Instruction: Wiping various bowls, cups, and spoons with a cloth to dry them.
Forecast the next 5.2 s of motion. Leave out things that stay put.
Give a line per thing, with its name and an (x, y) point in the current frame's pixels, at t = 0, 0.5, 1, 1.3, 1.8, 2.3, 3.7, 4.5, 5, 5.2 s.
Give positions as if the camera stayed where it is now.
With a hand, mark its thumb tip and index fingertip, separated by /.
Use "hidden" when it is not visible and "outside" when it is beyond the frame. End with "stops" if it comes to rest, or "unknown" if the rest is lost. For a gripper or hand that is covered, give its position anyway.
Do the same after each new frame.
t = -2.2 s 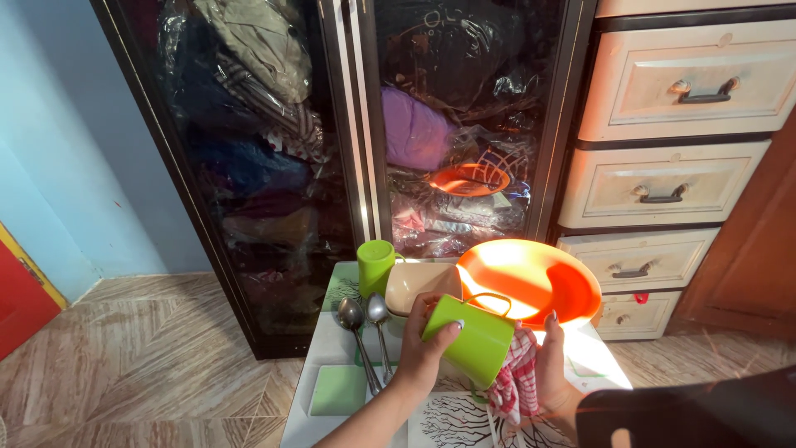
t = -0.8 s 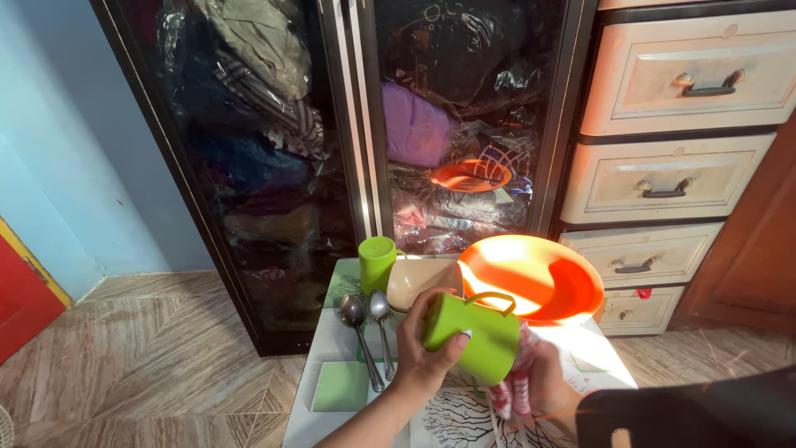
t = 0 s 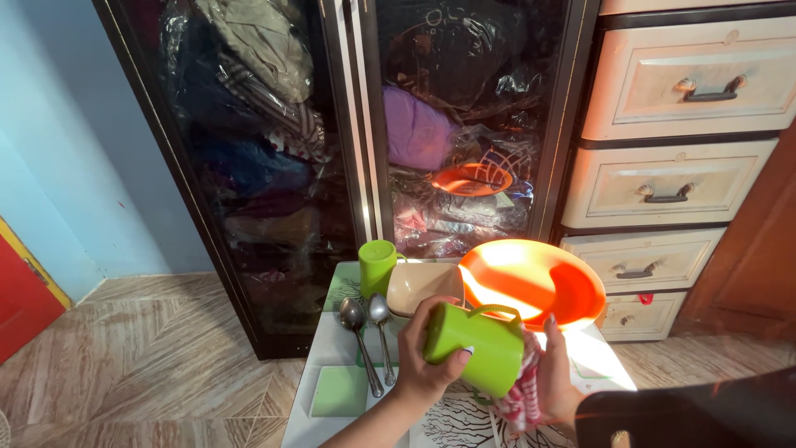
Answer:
green plastic mug: (476, 347) (473, 342) (482, 347) (474, 342) (447, 303) (477, 323) (484, 343) (464, 324) (501, 331) (486, 334)
red and white checked cloth: (524, 388) (517, 377) (531, 383) (528, 365) (520, 314) (545, 307) (522, 295) (518, 316) (537, 300) (533, 297)
left hand: (469, 351)/(455, 305) (464, 341)/(451, 299) (472, 356)/(461, 300) (460, 340)/(457, 300) (437, 320)/(408, 276) (462, 355)/(454, 275) (494, 397)/(461, 313) (474, 361)/(426, 285) (491, 380)/(431, 277) (494, 385)/(446, 304)
right hand: (551, 316)/(486, 320) (490, 361)/(482, 354) (551, 317)/(508, 317) (538, 352)/(506, 320) (492, 343)/(501, 302) (536, 289)/(525, 276) (523, 310)/(496, 308) (507, 332)/(490, 333) (539, 316)/(503, 312) (524, 321)/(499, 310)

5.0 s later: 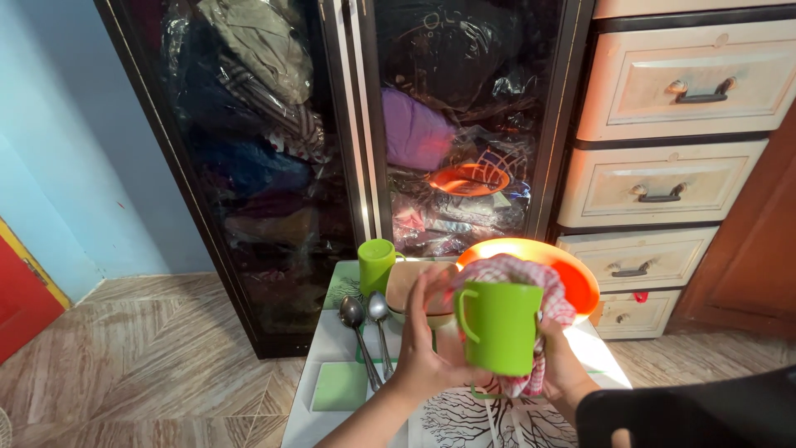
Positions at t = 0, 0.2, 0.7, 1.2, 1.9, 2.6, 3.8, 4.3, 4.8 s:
green plastic mug: (501, 327) (487, 331) (476, 312) (475, 316) (444, 283) (473, 317) (488, 337) (472, 298) (459, 305)
red and white checked cloth: (537, 296) (534, 294) (543, 290) (523, 318) (505, 326) (523, 316) (523, 296) (521, 307) (513, 309)
left hand: (492, 377)/(431, 274) (496, 382)/(447, 301) (481, 356)/(447, 273) (487, 369)/(443, 284) (468, 325)/(412, 262) (476, 345)/(426, 272) (487, 382)/(455, 298) (483, 348)/(448, 307) (474, 330)/(451, 310)
right hand: (539, 312)/(503, 308) (525, 317)/(499, 307) (541, 306)/(516, 303) (523, 308)/(490, 315) (513, 313)/(481, 311) (525, 303)/(487, 299) (524, 304)/(489, 302) (523, 296)/(492, 289) (511, 306)/(489, 302)

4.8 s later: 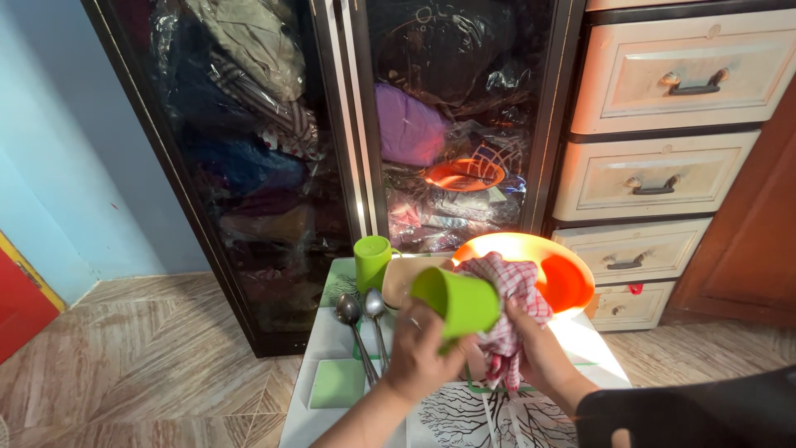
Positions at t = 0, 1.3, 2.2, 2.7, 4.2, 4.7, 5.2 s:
green plastic mug: (456, 302) (472, 316) (479, 341) (490, 329) (364, 224) (371, 243) (371, 243)
red and white checked cloth: (511, 305) (516, 296) (514, 295) (537, 311) (514, 317) stops
left hand: (472, 327)/(448, 307) (490, 359)/(471, 334) (445, 316)/(454, 324) (457, 315)/(454, 292) (378, 221)/(322, 191) (363, 241)/(330, 220) (365, 296)/(350, 300)
right hand: (509, 302)/(487, 298) (527, 293)/(493, 286) (522, 300)/(496, 290) (521, 299)/(501, 284) (517, 298)/(514, 282) stops

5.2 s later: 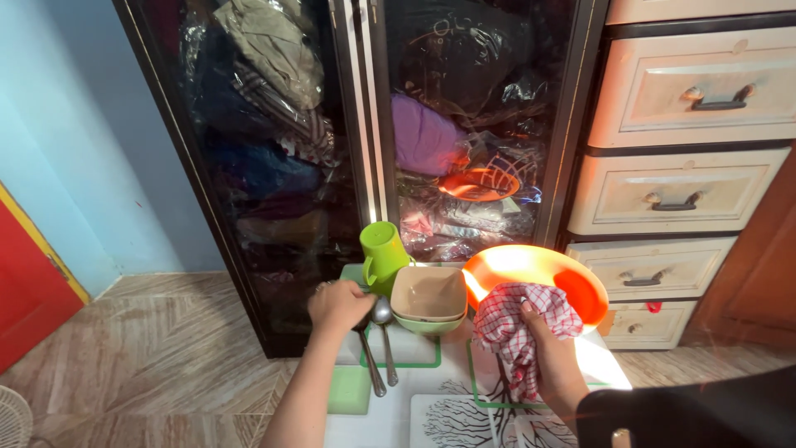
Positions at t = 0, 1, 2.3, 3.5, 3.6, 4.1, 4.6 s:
red and white checked cloth: (520, 326) (503, 318) (505, 290) (496, 296) (487, 301) (496, 302) (504, 297)
shiny metal spoon: (386, 337) (481, 352) (489, 297) stops
left hand: (375, 297)/(361, 301) (470, 299)/(457, 299) (470, 313)/(475, 338) (466, 312)/(469, 329) (463, 314)/(469, 320) (467, 315)/(470, 306) (469, 312)/(465, 324)
right hand: (526, 306)/(524, 290) (520, 311)/(484, 307) (511, 305)/(489, 315) (512, 292)/(495, 293) (502, 297)/(481, 295) (530, 285)/(494, 281) (544, 278)/(503, 280)

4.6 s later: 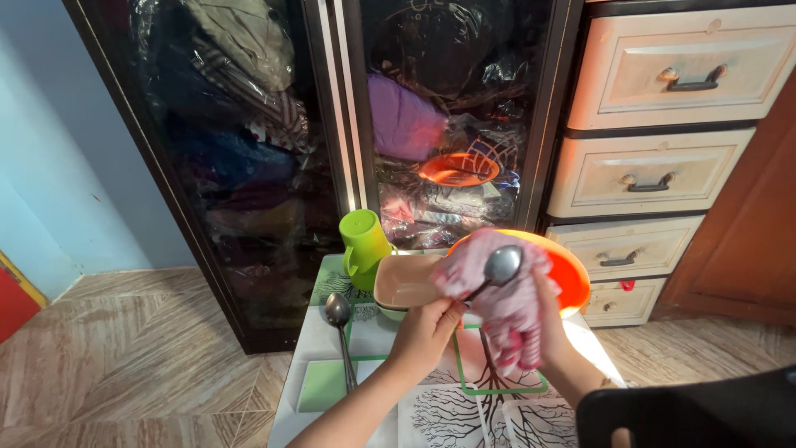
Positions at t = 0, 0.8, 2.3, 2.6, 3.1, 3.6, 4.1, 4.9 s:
red and white checked cloth: (498, 289) (493, 292) (474, 339) (477, 346) (475, 353) (469, 365) (467, 367) (463, 369)
shiny metal spoon: (480, 287) (485, 288) (472, 312) (462, 313) (440, 299) (477, 367) (464, 357) (399, 308)
left hand: (463, 307)/(459, 319) (463, 306)/(459, 314) (438, 303)/(429, 269) (450, 301)/(461, 288) (422, 276)/(414, 241) (461, 302)/(449, 287) (447, 296)/(444, 281) (358, 247)/(364, 242)
right hand: (538, 268)/(496, 271) (508, 285)/(489, 279) (484, 300)/(464, 294) (486, 299)/(456, 306) (470, 326)/(449, 314) (463, 343)/(451, 311) (464, 322)/(449, 312) (451, 344)/(438, 323)

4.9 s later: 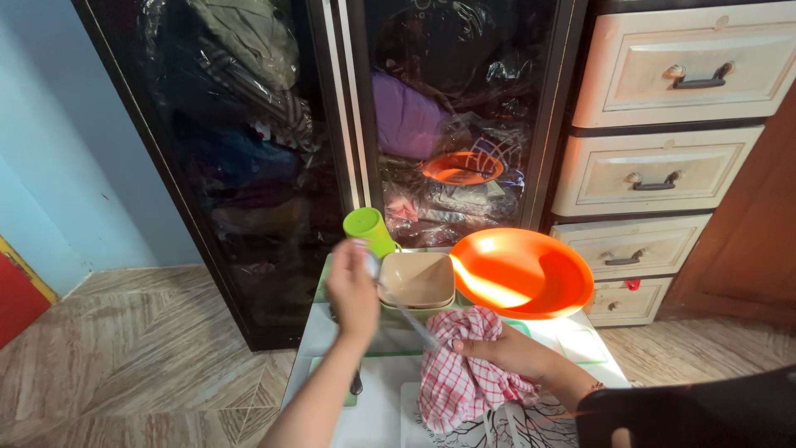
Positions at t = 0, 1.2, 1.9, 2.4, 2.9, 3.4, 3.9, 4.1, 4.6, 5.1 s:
red and white checked cloth: (465, 368) (466, 356) (458, 353) (499, 294) (497, 287) (496, 289) (486, 294) (506, 282) (489, 303) (495, 303)
shiny metal spoon: (402, 306) (370, 329) stops
darker metal spoon: (356, 377) (352, 339) (388, 351) (494, 311) (481, 272) (482, 275) (493, 265) (495, 268) (508, 271) (509, 268)
left hand: (361, 246)/(367, 241) (349, 289)/(337, 288) (413, 289)/(413, 286) (473, 306)/(449, 313) (462, 302)/(464, 311) (463, 304)/(463, 311) (453, 309)/(455, 304) (467, 311)/(467, 313) (464, 319)/(463, 321) (467, 316)/(464, 323)
right hand: (453, 343)/(441, 322) (461, 326)/(451, 319) (468, 307)/(441, 318) (503, 279)/(499, 264) (488, 299)/(488, 270) (516, 313)/(490, 286) (484, 304)/(485, 278) (520, 275)/(521, 258) (491, 300)/(489, 283) (504, 293)/(504, 274)

